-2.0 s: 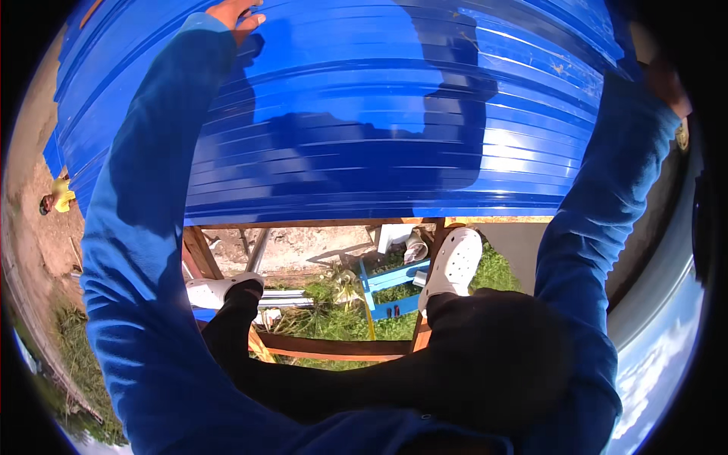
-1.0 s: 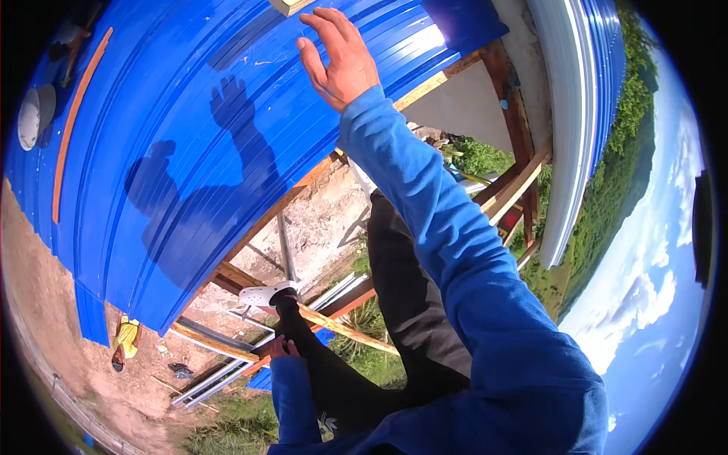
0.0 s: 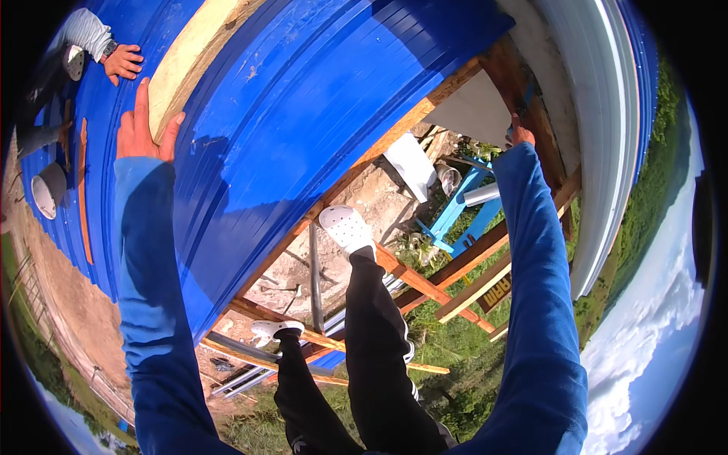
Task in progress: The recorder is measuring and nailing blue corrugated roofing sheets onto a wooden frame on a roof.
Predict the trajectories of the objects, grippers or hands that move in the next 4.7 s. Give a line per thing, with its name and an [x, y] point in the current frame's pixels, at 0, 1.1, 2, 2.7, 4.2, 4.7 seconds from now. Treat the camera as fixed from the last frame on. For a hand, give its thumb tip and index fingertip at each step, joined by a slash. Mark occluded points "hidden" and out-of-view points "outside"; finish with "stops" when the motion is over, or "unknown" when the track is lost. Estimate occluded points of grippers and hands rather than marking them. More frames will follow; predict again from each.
left hand: [177, 118]/[147, 81] [264, 318]/[248, 312] [321, 337]/[319, 338] [233, 309]/[215, 310] [246, 283]/[222, 277] [269, 302]/[257, 295]
right hand: [508, 113]/[507, 126] [256, 225]/[247, 215] [226, 279]/[215, 271] [202, 240]/[177, 237] [198, 254]/[181, 255] [312, 279]/[307, 265]

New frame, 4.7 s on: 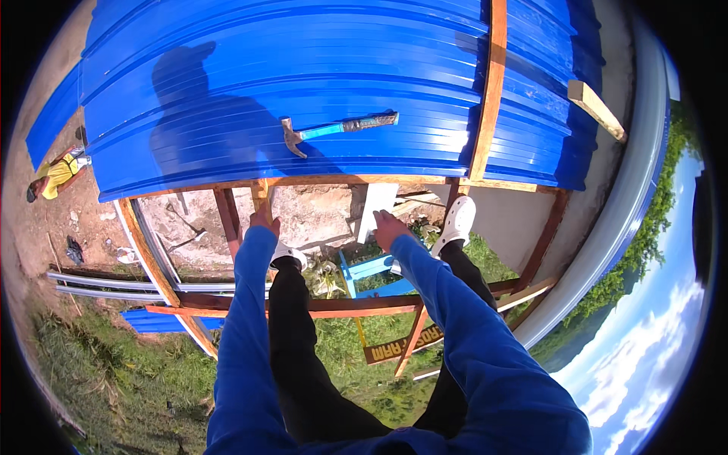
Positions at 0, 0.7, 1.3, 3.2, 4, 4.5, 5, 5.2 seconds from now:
left hand: [284, 218]/[269, 200] [233, 347]/[217, 332] [235, 376]/[223, 360] [425, 387]/[417, 366] [401, 209]/[398, 194] [451, 151]/[442, 137] [471, 148]/[462, 142] [464, 151]/[457, 145]
right hand: [378, 228]/[381, 212] [491, 328]/[490, 324] [472, 381]/[471, 374] [454, 252]/[451, 239] [542, 149]/[538, 135] [471, 116]/[476, 106] [471, 120]/[474, 112] [475, 125]/[484, 114]

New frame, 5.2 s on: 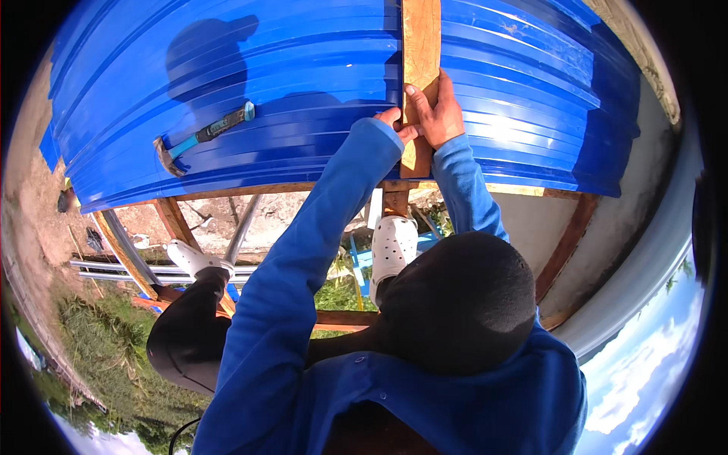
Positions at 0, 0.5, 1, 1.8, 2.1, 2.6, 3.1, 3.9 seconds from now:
left hand: [407, 132]/[399, 124] [404, 133]/[399, 122] [396, 150]/[381, 130] [326, 187]/[332, 171] [328, 185]/[335, 168] [326, 185]/[334, 170] [330, 138]/[332, 126] outside
right hand: [406, 89]/[433, 70] [400, 91]/[435, 68] [392, 95]/[438, 79] [392, 99]/[435, 82] [396, 97]/[440, 81] stops

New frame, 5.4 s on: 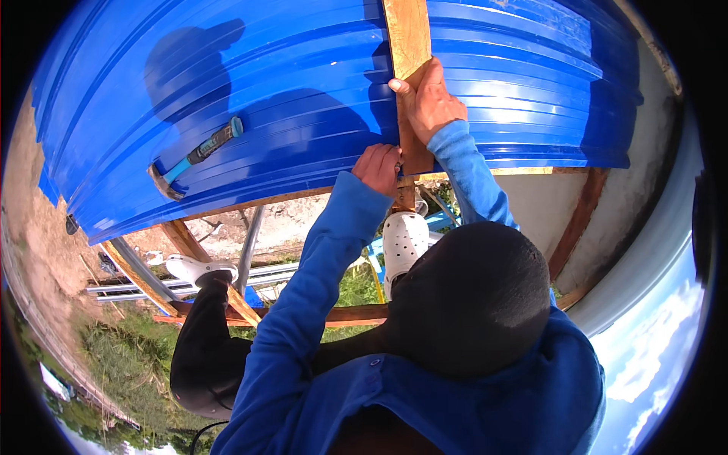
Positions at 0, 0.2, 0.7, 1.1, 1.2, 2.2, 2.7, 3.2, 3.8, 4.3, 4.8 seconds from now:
long thin orange-brown wooden plank: [408, 40] [408, 40] [408, 40] outside outside outside [147, 67] [130, 86] [77, 102] stops
yellow pencil: [399, 158] hidden hidden hidden hidden [286, 162] hidden hidden hidden hidden hidden
left hand: [389, 163]/[397, 149] [389, 189]/[399, 172] [412, 231]/[419, 215] [350, 163]/[346, 156] [346, 161]/[342, 153] [317, 151]/[322, 136] [222, 137]/[208, 124] [144, 164]/[142, 159] [237, 94]/[226, 70] [237, 82]/[236, 78] [228, 101]/[233, 91]
right hand: [390, 84]/[436, 64] [390, 85]/[436, 65] [397, 81]/[441, 62] [395, 87]/[439, 65] [396, 85]/[439, 64] [386, 108]/[427, 80] [287, 128]/[279, 100] [412, 34]/[415, 15] [420, 46]/[418, 25] [407, 40]/[412, 36] [398, 41]/[405, 38]

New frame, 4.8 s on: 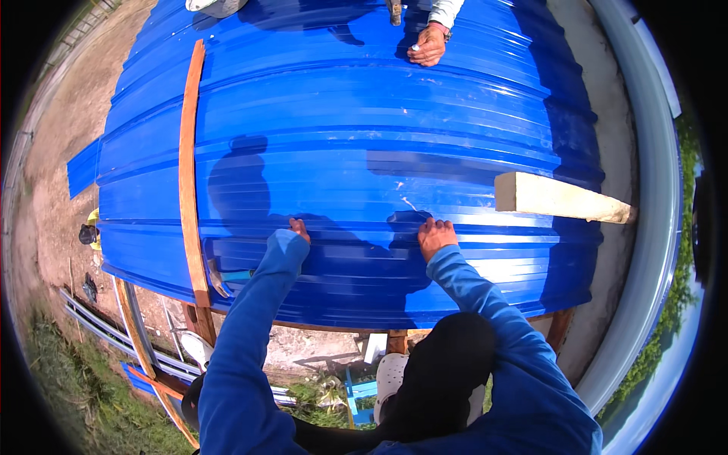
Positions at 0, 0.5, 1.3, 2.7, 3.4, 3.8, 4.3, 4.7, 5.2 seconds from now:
left hand: [275, 232]/[281, 225] [290, 243]/[294, 224] [301, 242]/[304, 231] [292, 240]/[296, 222] [294, 240]/[298, 222] [297, 240]/[300, 223] [296, 238]/[300, 219] [297, 238]/[302, 221] [303, 236]/[308, 218]
right hand: [414, 232]/[419, 228] [418, 236]/[422, 230] [432, 237]/[435, 233] [423, 236]/[425, 228] [426, 236]/[427, 229] [427, 237]/[429, 229] [427, 236]/[429, 229] [426, 234]/[429, 228] [433, 234]/[434, 226]

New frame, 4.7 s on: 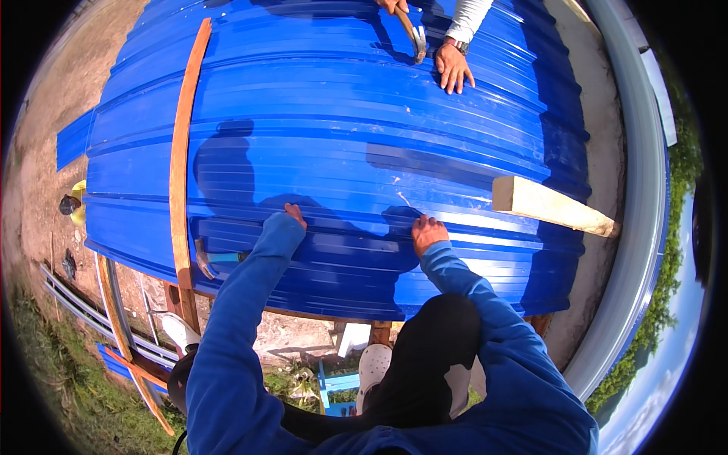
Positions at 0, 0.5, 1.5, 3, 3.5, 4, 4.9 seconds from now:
long thin orange-brown wooden plank: [180, 149] [180, 149] [180, 149] [201, 159] [208, 154] [202, 154] [199, 146]
left hand: [288, 225]/[295, 208] [294, 223]/[301, 205] [335, 207]/[333, 205] [163, 286]/[162, 285] [170, 261]/[175, 260] [162, 269]/[168, 265] [164, 269]/[171, 267]
right hand: [417, 231]/[419, 225] [423, 232]/[425, 224] [445, 225]/[445, 211] [205, 229]/[205, 186] [216, 227]/[214, 184] [214, 234]/[214, 192] [204, 242]/[206, 201]

